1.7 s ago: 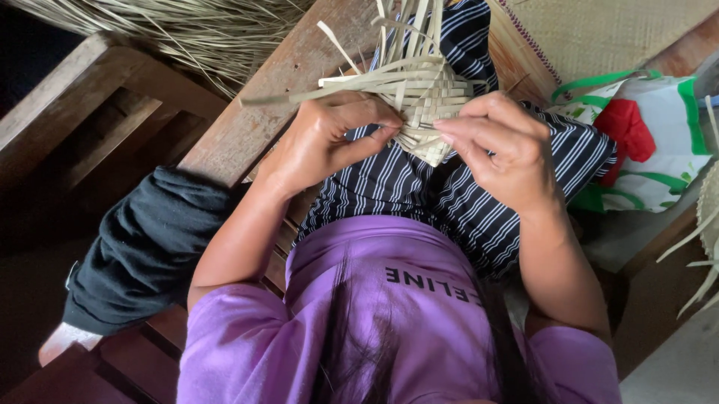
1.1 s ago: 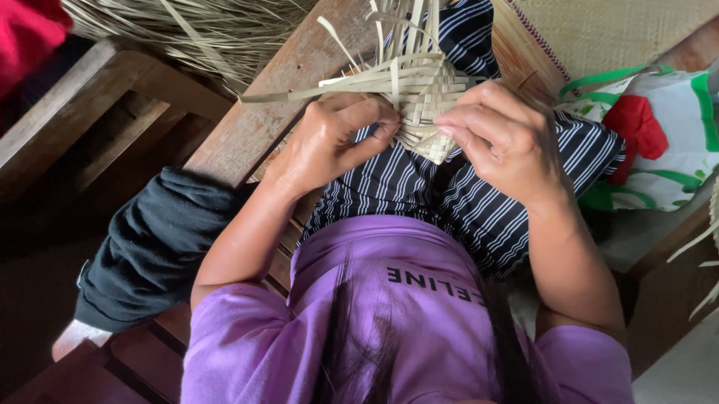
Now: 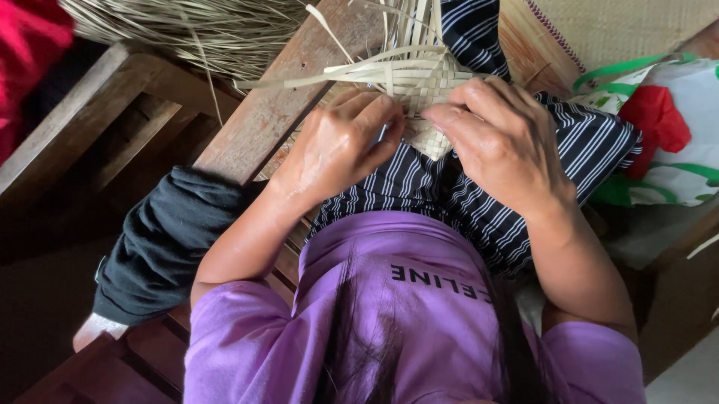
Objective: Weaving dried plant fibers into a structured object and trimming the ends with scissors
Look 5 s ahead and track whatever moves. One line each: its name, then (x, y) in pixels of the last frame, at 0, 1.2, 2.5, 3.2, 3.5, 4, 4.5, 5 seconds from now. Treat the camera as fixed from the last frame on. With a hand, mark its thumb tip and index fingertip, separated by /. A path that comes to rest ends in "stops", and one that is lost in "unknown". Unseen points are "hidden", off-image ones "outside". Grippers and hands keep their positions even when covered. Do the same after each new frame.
woven palm-leaf piece: (425, 95) (437, 95) (434, 95) (438, 96) (440, 96) stops
left hand: (400, 124)/(395, 117) (419, 121)/(422, 106) (398, 120)/(402, 103) (388, 116)/(406, 105) (391, 117)/(411, 109) (409, 117)/(410, 108) (414, 113)/(415, 110) (413, 114)/(416, 110)
right hand: (434, 111)/(430, 112) (434, 107)/(434, 114) (461, 103)/(444, 97) (464, 108)/(442, 96) (459, 107)/(441, 96) (456, 105)/(442, 96) (468, 105)/(442, 98) (481, 108)/(442, 98)

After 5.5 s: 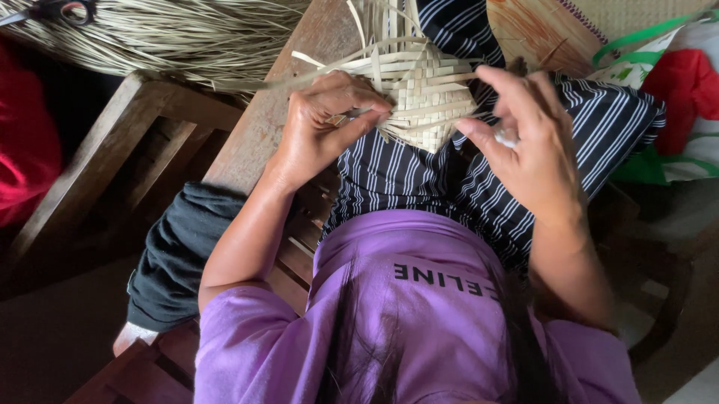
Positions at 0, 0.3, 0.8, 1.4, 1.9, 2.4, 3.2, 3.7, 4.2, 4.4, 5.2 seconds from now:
woven palm-leaf piece: (425, 93) (426, 94) (434, 94) (432, 88) (425, 91) (460, 68) outside outside outside outside outside
small metal weaving tool: (504, 136) (486, 135) (495, 140) (501, 131) (491, 137) (530, 143) (545, 49) (521, 53) (530, 29) (549, 19) (523, 52)
left hand: (387, 113)/(390, 110) (395, 114)/(398, 113) (408, 115)/(408, 109) (402, 112)/(398, 99) (396, 114)/(380, 113) (434, 106)/(411, 104) (449, 50)/(413, 16) (475, 33)/outside (464, 16)/outside (463, 14)/outside (484, 24)/outside
right hand: (460, 124)/(478, 75) (446, 127)/(464, 77) (454, 126)/(472, 77) (461, 114)/(476, 68) (451, 121)/(465, 76) (482, 103)/(492, 75) (524, 2)/(522, 10) outside outside outside outside

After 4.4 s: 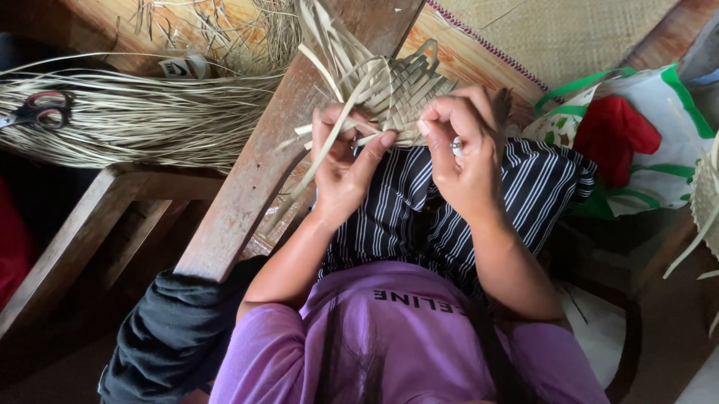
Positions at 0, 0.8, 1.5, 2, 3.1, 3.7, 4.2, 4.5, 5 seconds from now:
woven palm-leaf piece: (402, 99) (419, 89) (420, 89) (414, 85) (419, 81) (431, 89) (414, 108) (403, 113) (395, 125)
small metal weaving tool: (456, 146) (441, 169) (481, 137) (507, 116) (445, 142) (462, 149) (464, 139) (456, 137) (430, 173)
left hand: (391, 134)/(356, 118) (410, 140)/(376, 101) (400, 142)/(399, 117) (387, 120)/(349, 71) (395, 126)/(373, 85) (416, 134)/(396, 101) (382, 148)/(359, 133) (265, 132)/(229, 123) (347, 150)/(358, 140)
right hand: (420, 120)/(425, 127) (427, 118)/(425, 116) (466, 107)/(453, 99) (480, 81)/(472, 62) (401, 120)/(407, 111) (417, 134)/(417, 131) (404, 138)/(421, 130) (397, 140)/(412, 131) (387, 159)/(396, 154)

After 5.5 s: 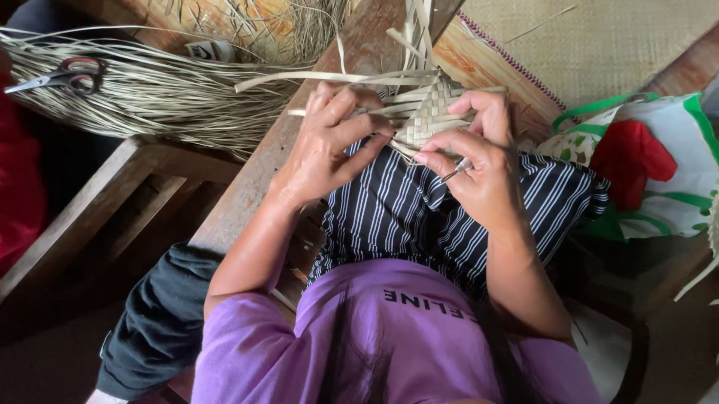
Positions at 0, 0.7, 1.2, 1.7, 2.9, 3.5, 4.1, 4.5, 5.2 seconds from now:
woven palm-leaf piece: (433, 114) (437, 117) (437, 119) (438, 121) (448, 109) (438, 126) (431, 135) (428, 136) (422, 131)
small metal weaving tool: (456, 169) (457, 172) (455, 169) (485, 147) (467, 128) (436, 155) hidden hidden hidden
left hand: (390, 136)/(397, 124) (351, 127)/(365, 111) (401, 137)/(401, 135) (407, 144)/(403, 145) (428, 145)/(422, 136) (411, 164)/(406, 162) (403, 151)/(397, 153) (399, 149)/(401, 158) (395, 158)/(399, 148)
right hand: (416, 154)/(425, 150) (418, 155)/(428, 153) (428, 145)/(438, 153) (444, 140)/(469, 108) (479, 127)/(461, 126) (459, 156)/(437, 149) (441, 145)/(430, 139) (435, 150)/(429, 137) (439, 135)/(430, 140)

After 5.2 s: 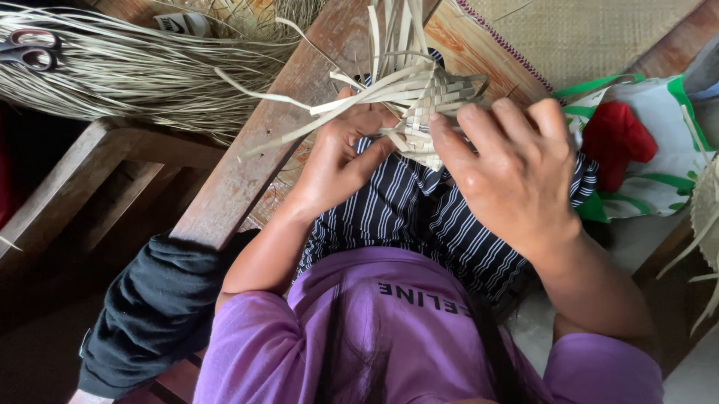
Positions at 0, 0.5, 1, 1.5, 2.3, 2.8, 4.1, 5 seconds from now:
woven palm-leaf piece: (427, 112) (427, 111) (426, 111) (420, 118) (428, 111) (431, 112) (437, 120) (440, 126)
left hand: (397, 141)/(400, 130) (390, 130)/(397, 127) (392, 124)/(407, 117) (379, 124)/(397, 104) (389, 130)/(389, 131) (396, 121)/(399, 116) (411, 129)/(398, 121) (414, 136)/(409, 125)
right hand: (446, 116)/(436, 122) (428, 111)/(430, 114) (429, 117)/(443, 119) (435, 117)/(441, 116) (439, 113)/(448, 110) (440, 112)/(448, 111) (440, 123)/(439, 115) (451, 131)/(440, 126)

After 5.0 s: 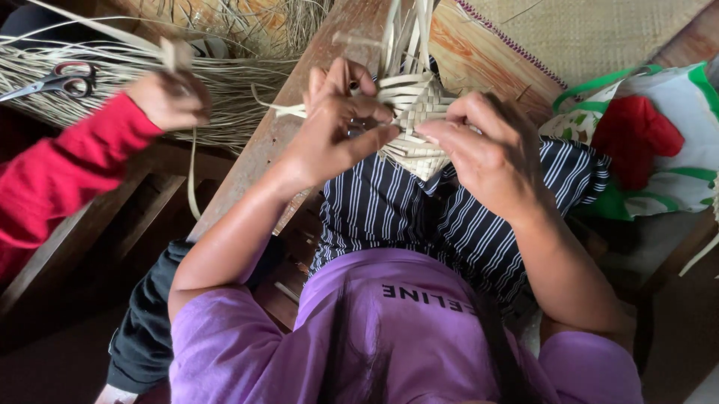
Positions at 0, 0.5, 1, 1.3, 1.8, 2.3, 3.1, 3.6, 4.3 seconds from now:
left hand: (395, 134)/(393, 125) (390, 127)/(388, 134) (390, 132)/(390, 135) (387, 131)/(387, 132) (387, 135)/(389, 138) (368, 137)/(386, 134) (382, 156)/(389, 138) (391, 132)/(391, 131) (390, 122)/(393, 115)
right hand: (433, 128)/(421, 124) (451, 136)/(408, 128) (441, 153)/(415, 134) (454, 154)/(411, 133) (473, 160)/(415, 136) (471, 152)/(419, 142) (473, 147)/(422, 141) (476, 145)/(430, 133) (470, 145)/(428, 129)

